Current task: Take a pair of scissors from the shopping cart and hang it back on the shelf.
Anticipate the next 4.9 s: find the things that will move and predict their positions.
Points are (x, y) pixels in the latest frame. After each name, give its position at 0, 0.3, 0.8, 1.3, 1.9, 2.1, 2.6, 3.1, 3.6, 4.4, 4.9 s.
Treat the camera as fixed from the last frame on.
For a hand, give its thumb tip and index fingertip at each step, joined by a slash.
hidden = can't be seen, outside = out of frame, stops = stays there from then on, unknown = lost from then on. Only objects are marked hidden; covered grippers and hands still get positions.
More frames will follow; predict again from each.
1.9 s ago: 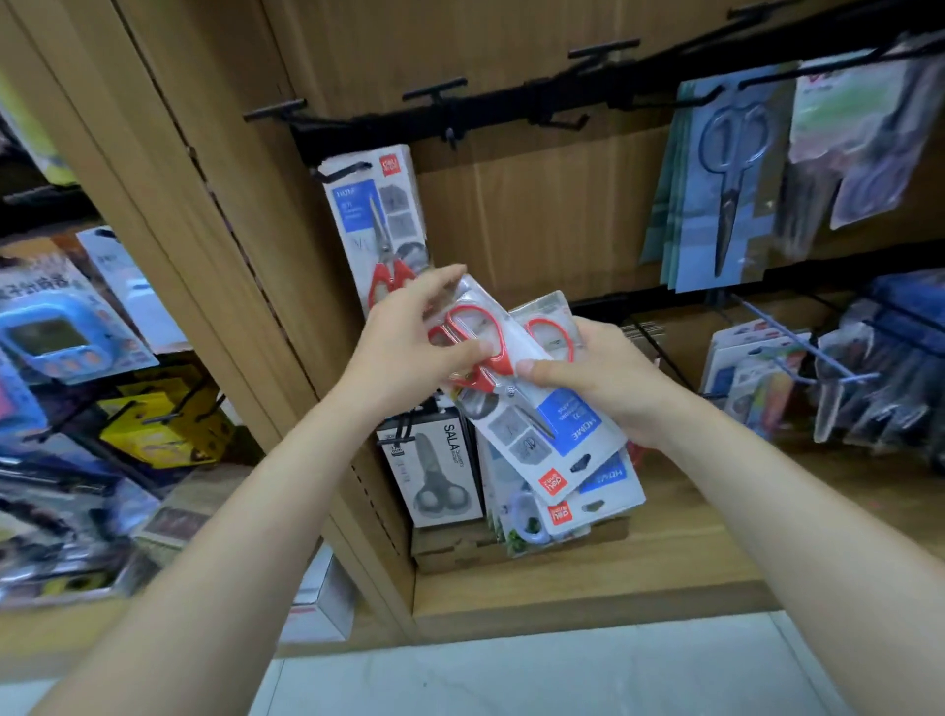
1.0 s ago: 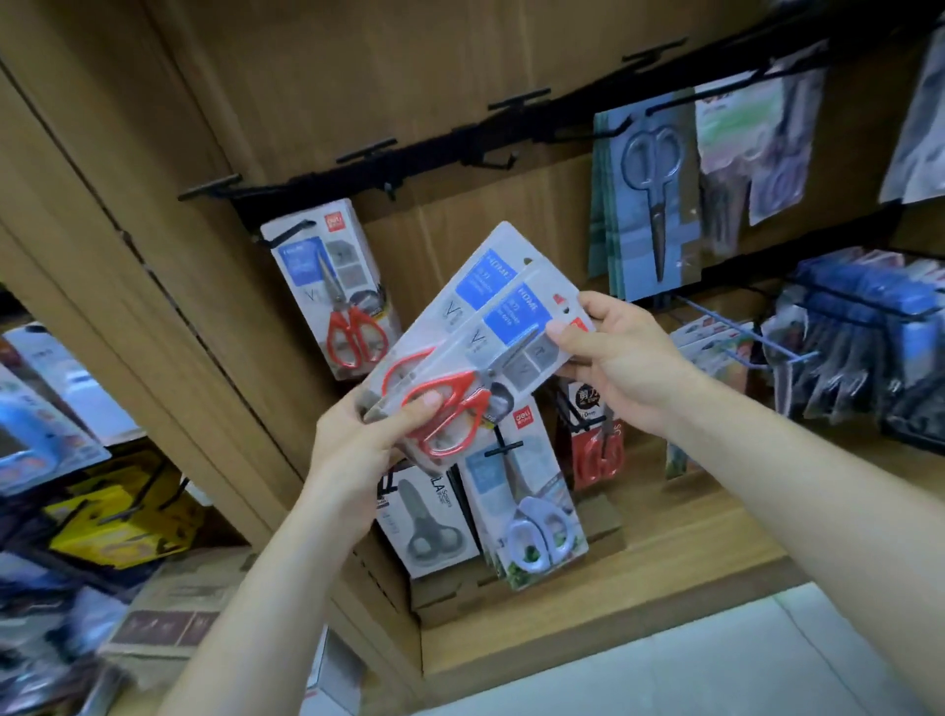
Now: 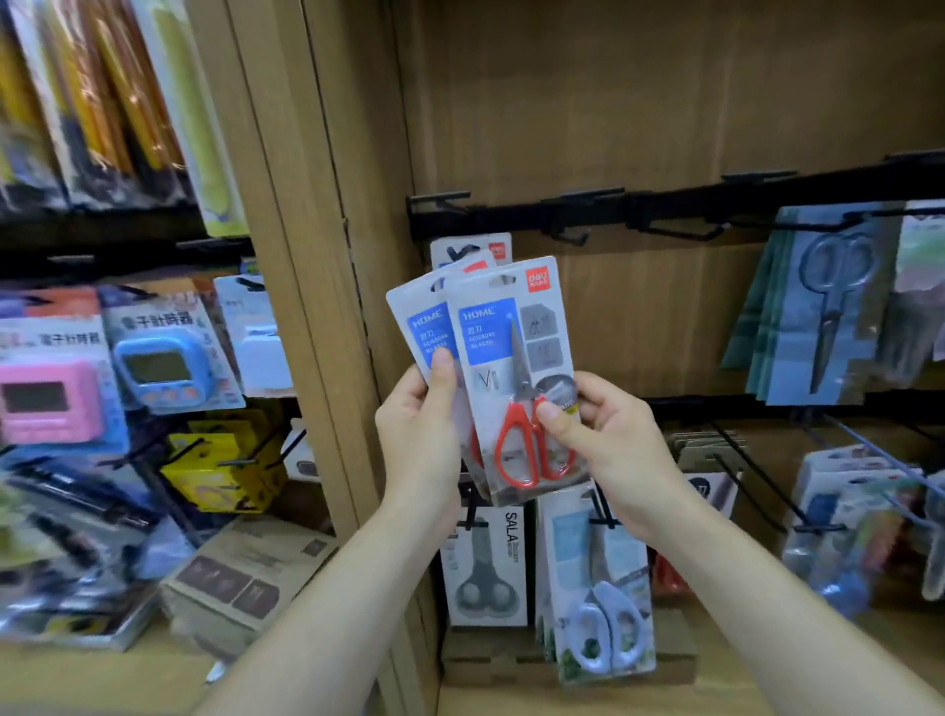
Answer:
red-handled scissors pack: (517, 378) (527, 372) (518, 379) (541, 365) (523, 335) (529, 340) (466, 307) (482, 316) (486, 327) stops
red-handled scissors pack: (447, 354) (448, 339) (439, 351) (465, 286) hidden hidden hidden hidden hidden hidden hidden
left hand: (445, 354)/(466, 345) (446, 334)/(467, 326) (441, 321)/(452, 325) (473, 313)/(418, 236) (452, 321)/(401, 252) (465, 321)/(423, 248) (434, 363)/(430, 305) (350, 386)/(324, 315) (411, 399)/(422, 354) outside outside
right hand: (540, 405)/(534, 387) (545, 401)/(538, 375) (540, 400)/(529, 376) (557, 395)/(553, 391) (532, 354)/(525, 341) (534, 352)/(528, 338) (504, 387)/(480, 316) (474, 383)/(461, 306) (519, 399)/(507, 348) outside unknown

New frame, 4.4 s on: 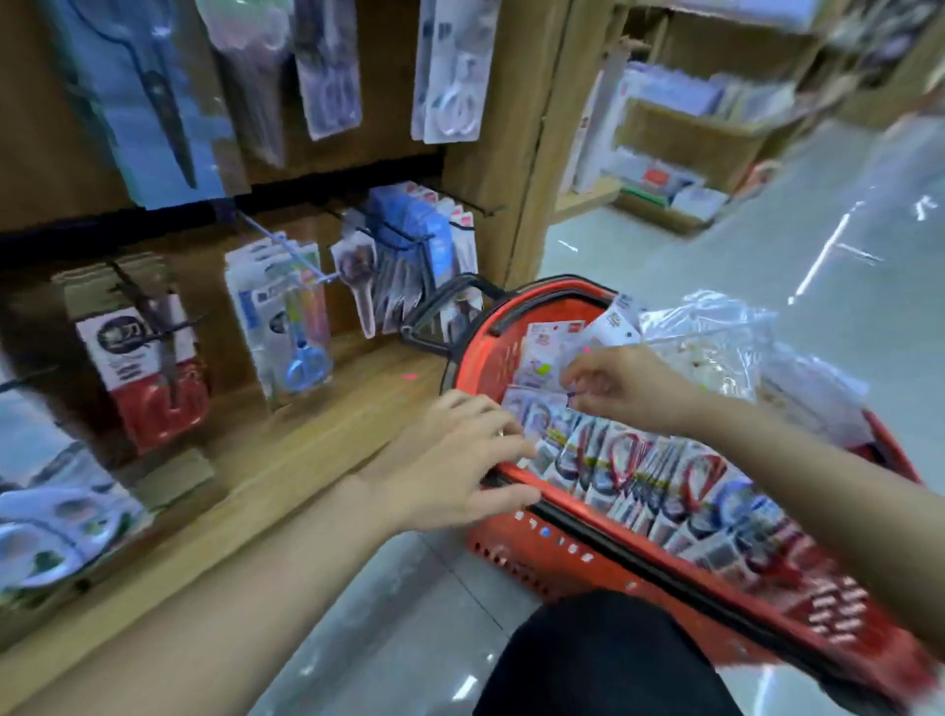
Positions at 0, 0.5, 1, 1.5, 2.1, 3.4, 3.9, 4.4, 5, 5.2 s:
red-handled scissors pack: hidden (773, 575) (773, 575) (775, 564) (738, 564) (640, 268) (340, 299) outside outside hidden
red-handled scissors pack: hidden hidden hidden hidden hidden (583, 300) (326, 329) (35, 293) outside outside
black-handled scissors pack: hidden hidden hidden hidden hidden (567, 286) (286, 326) outside outside outside
blue-handled scissors pack: (709, 528) (709, 528) (709, 528) (704, 514) (675, 491) (526, 323) (221, 446) outside hidden hidden
red-handled scissors pack: hidden hidden hidden hidden hidden (541, 373) (321, 446) outside hidden hidden
left hand: (539, 489)/(527, 460) (510, 435)/(475, 450) (706, 500)/(718, 449) (700, 478)/(717, 455) (690, 491)/(676, 433) (525, 338)/(500, 332) (251, 425)/(261, 410) outside unknown
right hand: (576, 407)/(566, 390) (673, 494)/(626, 416) (787, 586)/(722, 446) (803, 599)/(790, 539) (760, 573)/(743, 531) (624, 313)/(587, 324) (366, 312)/(336, 330) (125, 299)/(55, 300) outside outside

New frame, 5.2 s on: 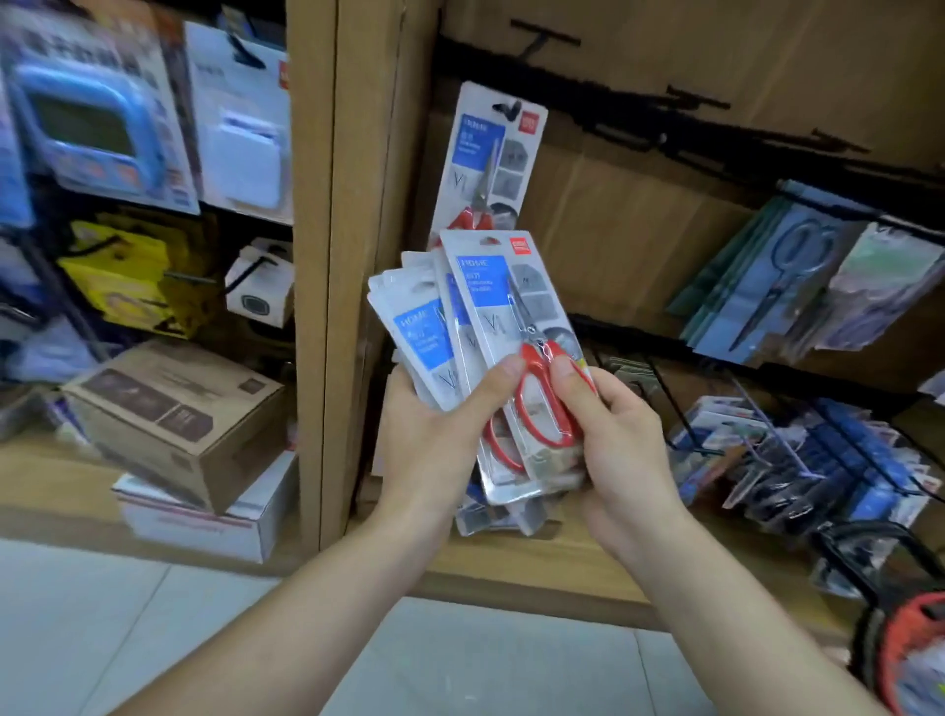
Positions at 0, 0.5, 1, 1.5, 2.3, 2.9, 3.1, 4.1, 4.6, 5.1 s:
red-handled scissors pack: (520, 354) (541, 311) (566, 231) (538, 206) (479, 164) (479, 164) (479, 164) hidden hidden hidden
red-handled scissors pack: (480, 384) (487, 353) (495, 358) (488, 387) (503, 368) (561, 231) (548, 214) (540, 180) stops
black-handled scissors pack: (458, 387) (435, 359) (426, 358) (413, 376) (439, 369) (450, 355) (459, 358) (486, 300) (549, 275) (528, 229)
blue-handled scissors pack: (431, 381) hidden hidden hidden hidden hidden hidden hidden (476, 343) (464, 349)
red-handled scissors pack: hidden hidden hidden hidden hidden hidden hidden hidden (361, 280) (332, 287)
red-handled scissors pack: hidden hidden hidden hidden hidden (412, 212) (409, 211) (440, 136) (436, 150) (421, 161)
left hand: (528, 363)/(475, 331) (505, 343)/(467, 320) (501, 349)/(460, 325) (490, 382)/(454, 355) (503, 360)/(449, 332) (445, 338)/(416, 330) (458, 340)/(425, 336) (473, 249)/(444, 250) (455, 280)/(416, 247) (431, 296)/(389, 282)
right hand: (554, 367)/(534, 374) (585, 332)/(557, 333) (637, 286)/(625, 274) (562, 242)/(562, 249) (515, 394)/(512, 353) (579, 291)/(589, 239) (563, 268)/(573, 216) (491, 311)/(503, 243) (554, 274)/(560, 242) (536, 228)/(547, 196)

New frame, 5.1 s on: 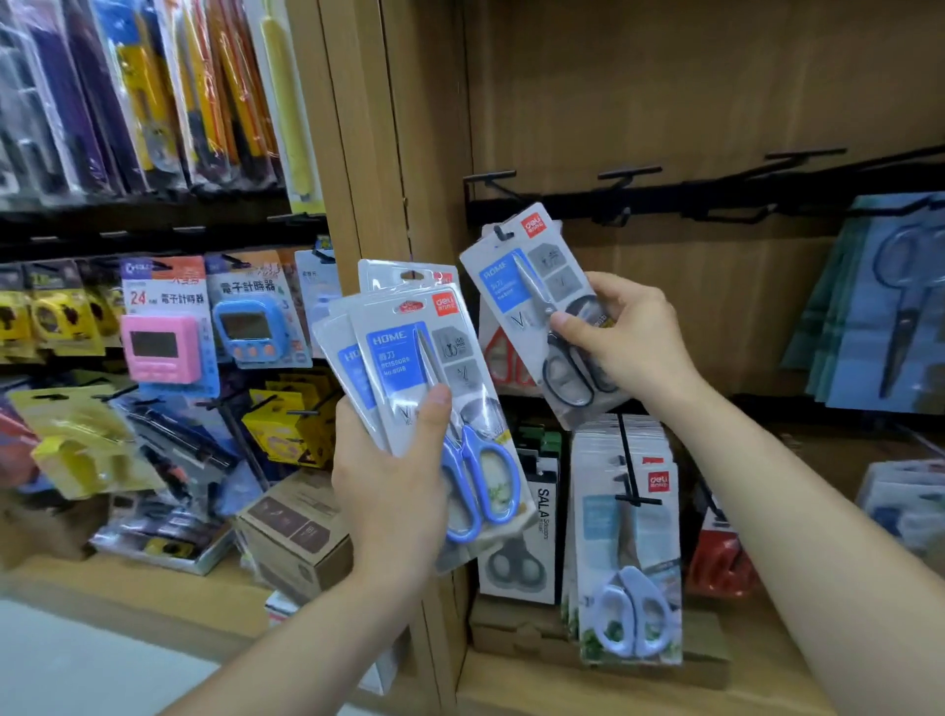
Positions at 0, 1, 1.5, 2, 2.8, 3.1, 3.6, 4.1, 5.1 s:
black-handled scissors pack: (546, 317) (526, 301) (526, 301) (526, 301) (526, 301) hidden hidden hidden hidden
blue-handled scissors pack: (446, 421) (487, 405) (529, 354) (553, 320) (532, 308) (534, 291) (534, 291) (534, 291) hidden
red-handled scissors pack: (357, 391) (407, 378) (449, 406) (439, 407) (441, 408) (463, 406) (510, 400) (551, 308) (530, 324)
red-handled scissors pack: hidden hidden hidden hidden hidden hidden (459, 385) (472, 402) (456, 397)
red-handled scissors pack: (411, 288) (450, 289) (420, 273) (423, 280) (427, 285) (441, 283) (444, 291) (401, 303) (387, 294)
left hand: (437, 386)/(406, 381) (438, 373)/(446, 365) (418, 370)/(430, 366) (394, 376)/(407, 382) (402, 381)/(411, 379) (424, 377)/(424, 369) (428, 377)/(434, 370) (389, 378)/(394, 379) (373, 380)/(370, 378)
right hand: (553, 315)/(559, 286) (500, 415)/(506, 376) (552, 339)/(559, 333) (573, 308)/(583, 304) (544, 304)/(559, 317) (493, 383)/(507, 351) (527, 389)/(528, 371) (565, 297)/(576, 283) (536, 293)/(548, 299)

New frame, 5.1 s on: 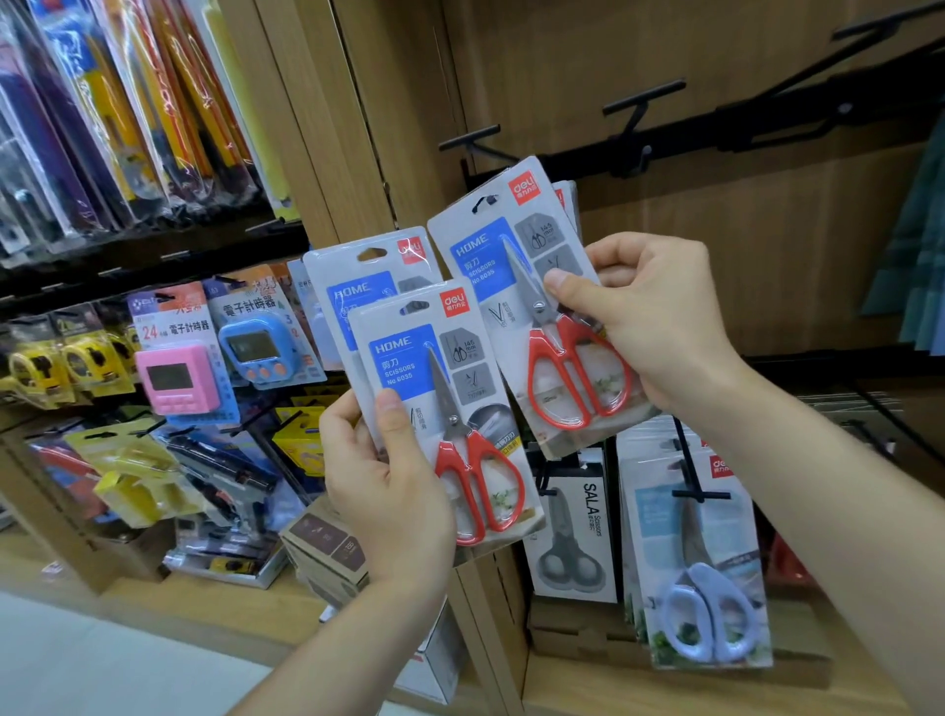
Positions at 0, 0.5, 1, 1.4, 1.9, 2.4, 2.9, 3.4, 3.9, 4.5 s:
red-handled scissors pack: (543, 307) (562, 311) (546, 291) (509, 350) (509, 350) (509, 350) (509, 350) hidden hidden hidden
red-handled scissors pack: (447, 416) (437, 405) (455, 423) (469, 408) (562, 310) (561, 303) (554, 294) (567, 267) (567, 267) hidden
red-handled scissors pack: (376, 295) (372, 295) (388, 300) (389, 290) (420, 339) (410, 357) (424, 358) (480, 324) (513, 309) (529, 312)
left hand: (373, 394)/(371, 392) (364, 381)/(364, 377) (382, 379)/(381, 381) (397, 365)/(400, 368) (386, 346)/(392, 345) (378, 353)/(375, 350) (389, 358)/(387, 354) (430, 338)/(421, 324) (418, 385)/(373, 316) (420, 386)/(372, 317)
right hand: (547, 269)/(563, 274) (556, 264)/(573, 274) (559, 259)/(582, 289) (513, 374)/(511, 362) (590, 294)/(583, 277) (574, 260)/(582, 241) (565, 265)/(586, 276) (527, 323)/(528, 310) (547, 290)/(552, 283) (553, 293)/(559, 292)

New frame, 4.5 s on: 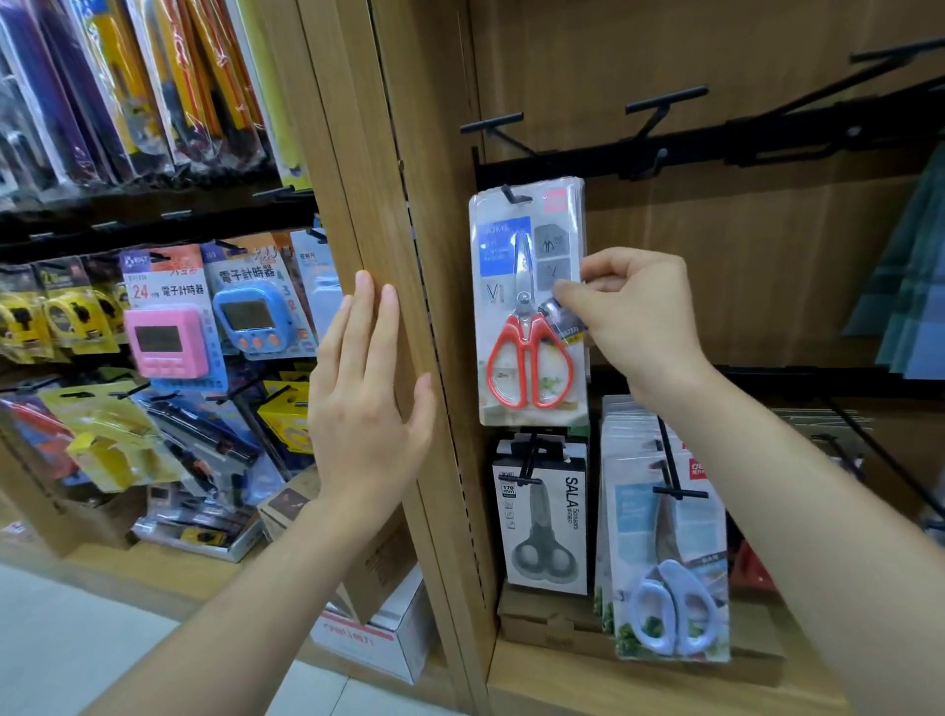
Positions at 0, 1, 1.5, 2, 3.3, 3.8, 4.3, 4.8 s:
red-handled scissors pack: (530, 303) (538, 284) hidden hidden hidden hidden hidden hidden
left hand: (416, 367)/(376, 293) (504, 448)/(511, 401) outside unknown
right hand: (555, 287)/(562, 286) (571, 386)/(568, 329) outside unknown

